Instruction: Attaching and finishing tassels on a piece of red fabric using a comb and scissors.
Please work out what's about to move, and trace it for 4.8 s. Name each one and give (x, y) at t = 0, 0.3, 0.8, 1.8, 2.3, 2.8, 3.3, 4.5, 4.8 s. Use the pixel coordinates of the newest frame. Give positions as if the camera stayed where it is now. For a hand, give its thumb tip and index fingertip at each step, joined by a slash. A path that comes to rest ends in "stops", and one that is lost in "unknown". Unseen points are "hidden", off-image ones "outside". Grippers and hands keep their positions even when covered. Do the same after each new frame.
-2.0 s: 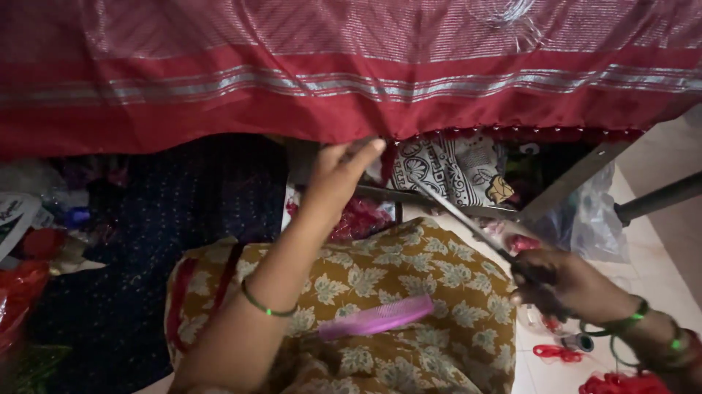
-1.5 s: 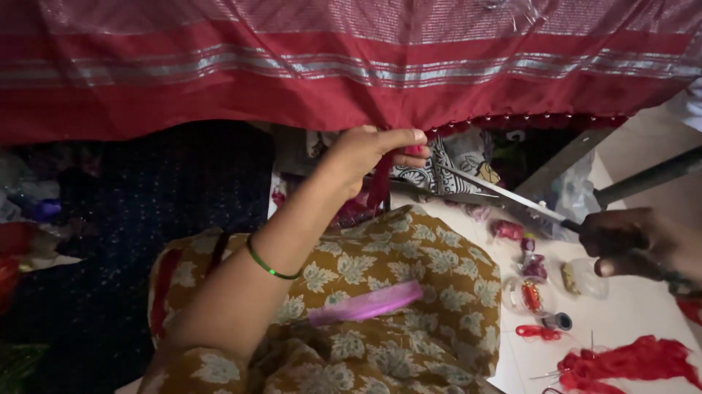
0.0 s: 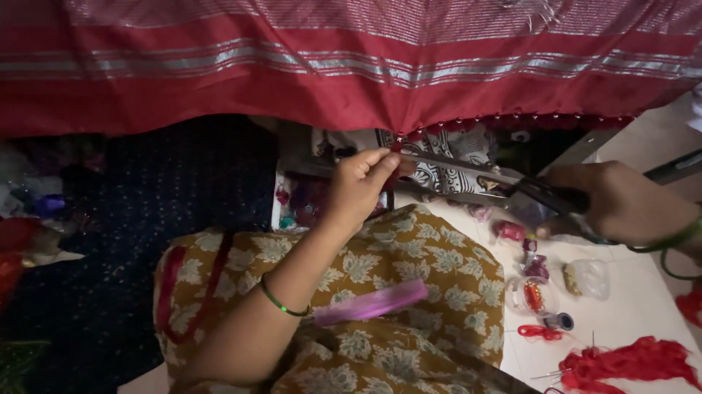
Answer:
black-handled scissors: (511, 180) (489, 170) (504, 197) (465, 262) (448, 290) stops
red fabric with silver stripes: (356, 60) (352, 57) (361, 57) (361, 57) (393, 100) (374, 90) (373, 90) (367, 80) (368, 85)
short maroon thread bundle: (392, 175) (391, 184) (391, 194) (337, 249) hidden hidden hidden hidden (425, 187)
left hand: (396, 159)/(406, 158) (398, 161)/(409, 166) (396, 169)/(403, 172) (319, 239)/(330, 238) (457, 160)/(466, 161) (412, 170)/(422, 167) (419, 193)/(422, 185) (413, 167)/(424, 179) (423, 162)/(440, 161)
right hand: (541, 234)/(541, 188) (515, 222)/(519, 173) (536, 233)/(522, 205) (364, 260)/(356, 242) (476, 208)/(480, 196) (429, 199)/(424, 193) (438, 205)/(428, 205) (442, 174)/(447, 165) (483, 139)/(491, 137)

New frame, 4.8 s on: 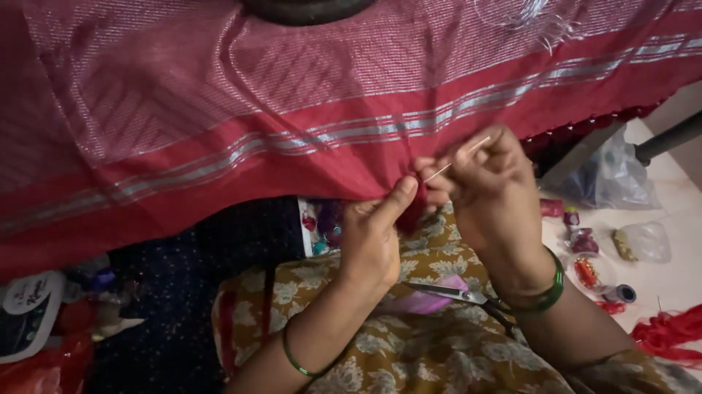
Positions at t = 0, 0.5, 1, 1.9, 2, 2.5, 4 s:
pink comb: (428, 300) (428, 300) (428, 300) (428, 300) (428, 300) (388, 301) (386, 279)
red fabric with silver stripes: (340, 112) (339, 110) (338, 112) (326, 154) (326, 157) (333, 125) (354, 80)
short maroon thread bundle: (415, 208) (438, 154) (418, 216) (408, 195) (399, 200) (400, 188) (401, 185)
sewing needle: (455, 161) (508, 108) (466, 165) (423, 222) (420, 227) hidden hidden
left hand: (408, 183)/(426, 178) (406, 175)/(421, 169) (406, 200)/(416, 197) (405, 172)/(405, 173) (398, 171)/(398, 161) (405, 156)/(410, 155) (400, 200)/(407, 199)
right hand: (466, 149)/(474, 146) (511, 98)/(522, 100) (469, 246)/(449, 244) (428, 200)/(414, 198) (419, 245)/(411, 241) (421, 315)/(395, 294) (411, 169)/(394, 181)

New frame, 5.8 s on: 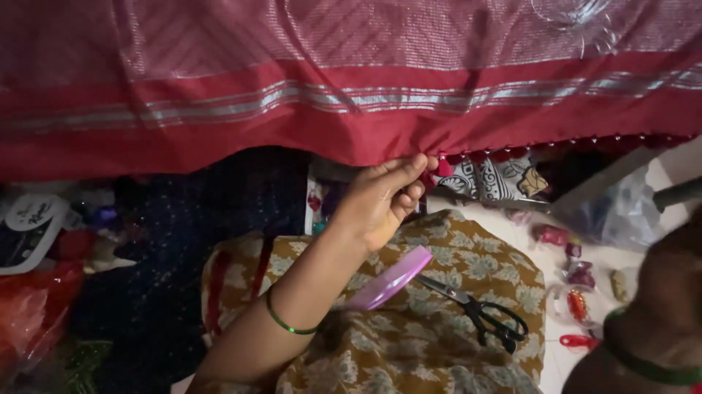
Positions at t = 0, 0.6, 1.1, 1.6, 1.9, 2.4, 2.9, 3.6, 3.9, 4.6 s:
red fabric with silver stripes: (356, 82) (358, 85) (362, 85) (334, 80) (319, 76) (329, 75) (341, 78) (350, 78) (343, 81) (360, 76)
thin silver thread: hidden (418, 205) (452, 205) hidden hidden hidden hidden (427, 178) (426, 181) (418, 174)
left hand: (417, 160)/(431, 166) (426, 173)/(439, 178) (430, 173)/(439, 178) (432, 178)/(430, 166) (414, 168)/(415, 159) (425, 174)/(427, 170) (424, 178)/(417, 169) (417, 178)/(416, 169) (417, 181)/(414, 173) (426, 181)/(422, 175)

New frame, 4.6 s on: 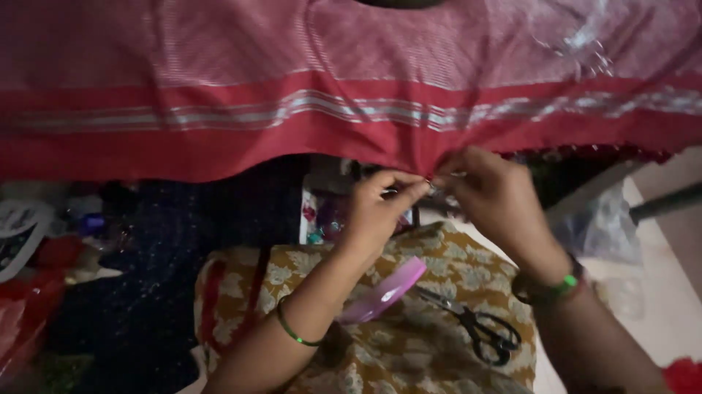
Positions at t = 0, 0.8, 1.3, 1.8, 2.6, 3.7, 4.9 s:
red fabric with silver stripes: (362, 88) (362, 90) (355, 94) (350, 92) (381, 97) (371, 96) (356, 96)
short maroon thread bundle: hidden (410, 184) hidden hidden hidden (429, 203) (429, 203)
left hand: (424, 191)/(420, 185) (399, 183)/(391, 176) (421, 199)/(423, 190) (413, 193)/(410, 189) (408, 209)/(415, 199) (401, 176)/(399, 176) (402, 193)/(398, 191)
right hand: (444, 181)/(445, 175) (426, 182)/(424, 180) (431, 197)/(430, 187) (427, 190)/(429, 154) (448, 166)/(450, 161) (451, 199)/(429, 181) (425, 195)/(415, 179)

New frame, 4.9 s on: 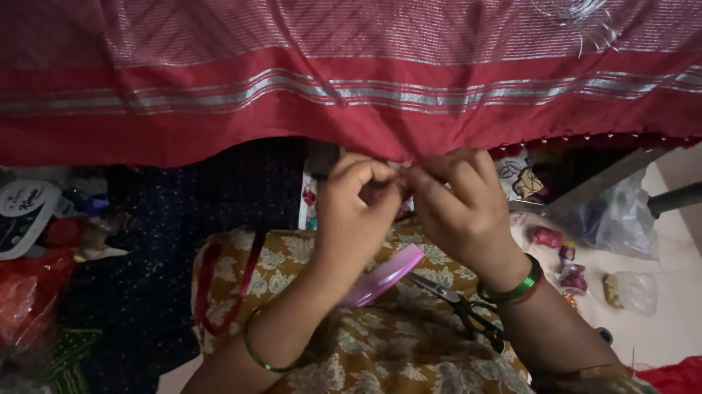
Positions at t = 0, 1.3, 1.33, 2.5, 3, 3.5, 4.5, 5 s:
black-handled scissors: (452, 298) (452, 298) (452, 298) (512, 333) (491, 251) (537, 242) (505, 208) (487, 343)
red fabric with silver stripes: (351, 77) (376, 77) (376, 76) (369, 72) (343, 77) (344, 81) (363, 87) (363, 87)
short maroon thread bundle: (425, 196) (425, 196) (425, 196) hidden hidden hidden (400, 205) (394, 212)
thin silver thread: hidden (431, 182) (431, 179) (409, 165) (401, 172) hidden hidden hidden
left hand: (401, 182)/(396, 180) (410, 164)/(410, 167) (408, 164)/(409, 165) (396, 168)/(392, 175) (389, 179)/(387, 183) (409, 154)/(409, 133) (403, 189)/(410, 190) (384, 200)/(394, 202)
right hand: (426, 184)/(414, 167) (458, 177)/(472, 179) (457, 175)/(470, 176) (524, 362)/(513, 349) (531, 318)/(527, 307) (567, 304)/(566, 269) (545, 256)/(537, 236) (496, 328)/(476, 315)

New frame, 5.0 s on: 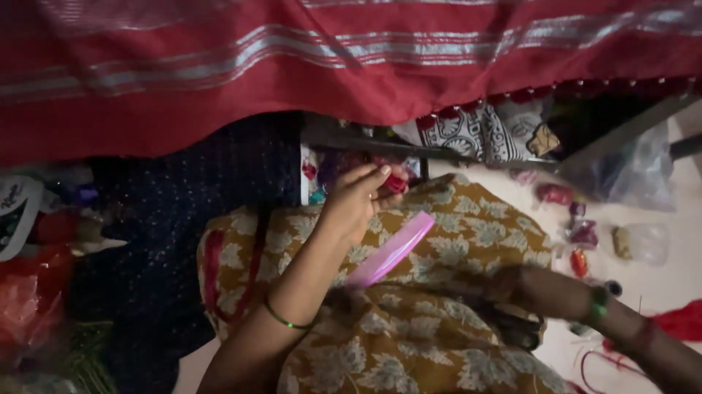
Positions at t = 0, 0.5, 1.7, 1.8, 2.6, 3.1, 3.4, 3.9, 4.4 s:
black-handled scissors: (491, 310) (455, 305) stops
short maroon thread bundle: (395, 183) hidden (414, 231) (379, 231) (476, 266) stops
long maroon thread bundle: (256, 254) (256, 254) (256, 254) (256, 254) (256, 254) (247, 234) (243, 224) (238, 210) (368, 240)
left hand: (383, 171)/(394, 173) (416, 166)/(404, 138) (372, 296)/(380, 286) (317, 289)/(324, 279) unknown
right hand: (499, 295)/(479, 283) (450, 195)/(449, 185) (444, 225)/(449, 225) (415, 226)/(423, 225) (637, 307)/(639, 307) (528, 322)/(529, 315) (496, 263)/(490, 253) (479, 306)/(477, 288) (504, 320)/(494, 310)

